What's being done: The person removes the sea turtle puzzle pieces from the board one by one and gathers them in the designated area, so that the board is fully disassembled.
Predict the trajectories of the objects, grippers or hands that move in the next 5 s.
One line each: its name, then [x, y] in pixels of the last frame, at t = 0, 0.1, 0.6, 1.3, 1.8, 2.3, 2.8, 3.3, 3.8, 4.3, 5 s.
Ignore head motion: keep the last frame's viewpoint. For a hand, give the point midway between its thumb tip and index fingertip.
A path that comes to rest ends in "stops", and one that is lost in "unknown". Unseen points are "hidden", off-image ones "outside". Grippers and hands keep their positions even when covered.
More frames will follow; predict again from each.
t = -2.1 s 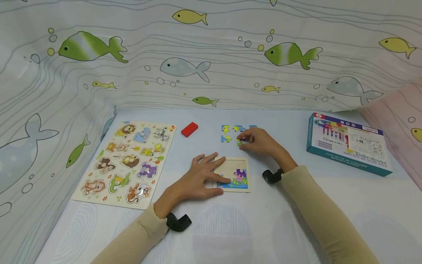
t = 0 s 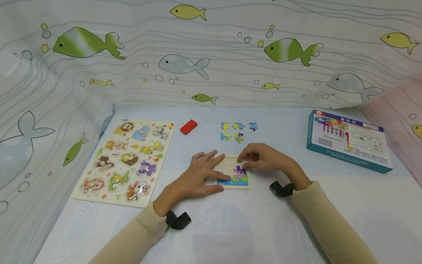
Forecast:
purple jigsaw piece: [241, 171] [241, 171] [241, 171] [240, 170] [241, 170] [240, 170] [240, 169] [241, 169] [241, 169] [240, 169] [241, 162]

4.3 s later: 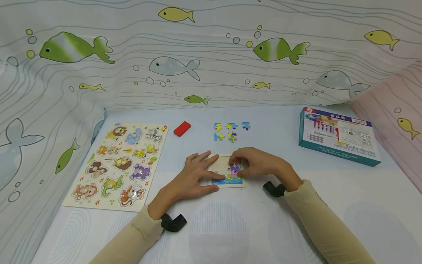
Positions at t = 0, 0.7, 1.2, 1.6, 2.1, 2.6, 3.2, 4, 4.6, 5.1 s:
purple jigsaw piece: [234, 169] [234, 162] [248, 149] [249, 147] [249, 146] [248, 146] [248, 145] [247, 141] [247, 138] [246, 136]
right hand: [230, 171] [230, 164] [244, 152] [246, 149] [246, 148] [246, 148] [247, 147] [246, 142] [246, 138] [246, 138]

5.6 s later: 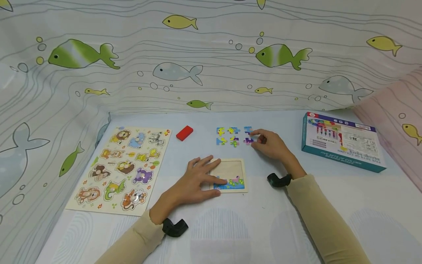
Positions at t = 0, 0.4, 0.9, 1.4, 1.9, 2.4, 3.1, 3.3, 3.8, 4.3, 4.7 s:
blue corner jigsaw piece: [219, 186] [219, 186] [219, 186] [219, 186] [219, 186] [222, 189] [221, 188] [221, 187] [224, 171] [234, 157] [234, 157]
right hand: [248, 140] [247, 141] [233, 159] [224, 179] [220, 185] [220, 186] [219, 186] [218, 186] [221, 167] [231, 154] [230, 159]

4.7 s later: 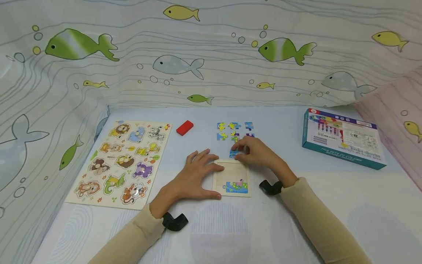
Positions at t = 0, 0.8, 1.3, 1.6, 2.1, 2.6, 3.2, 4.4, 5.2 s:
blue corner jigsaw piece: [235, 153] [231, 152] [224, 152] stops
right hand: [230, 155] [226, 153] [220, 152] [219, 151] [217, 150] [224, 161] [229, 183] stops

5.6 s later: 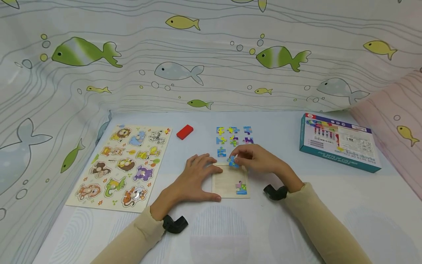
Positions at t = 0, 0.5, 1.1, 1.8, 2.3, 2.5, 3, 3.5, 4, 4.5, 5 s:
blue and green edge jigsaw piece: [234, 163] [240, 156] [242, 157] [241, 157] [238, 155] [237, 154] stops
right hand: [230, 161] [235, 155] [239, 158] [238, 159] [235, 157] [233, 156] [232, 155] [231, 154] [233, 156] [231, 173] [236, 186]

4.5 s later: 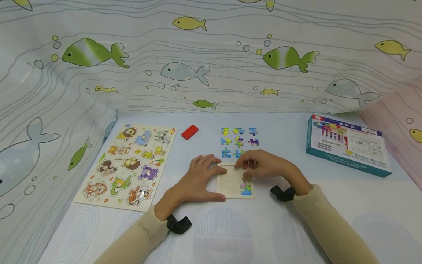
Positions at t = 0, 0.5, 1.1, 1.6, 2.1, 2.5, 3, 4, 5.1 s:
pink, green and blue corner jigsaw piece: [246, 189] [246, 189] [245, 188] [246, 188] [245, 181] [255, 158] [258, 155] stops
right hand: [236, 174] [240, 187] [242, 191] [241, 190] [238, 181] [248, 159] [252, 154] [251, 156] [251, 152]

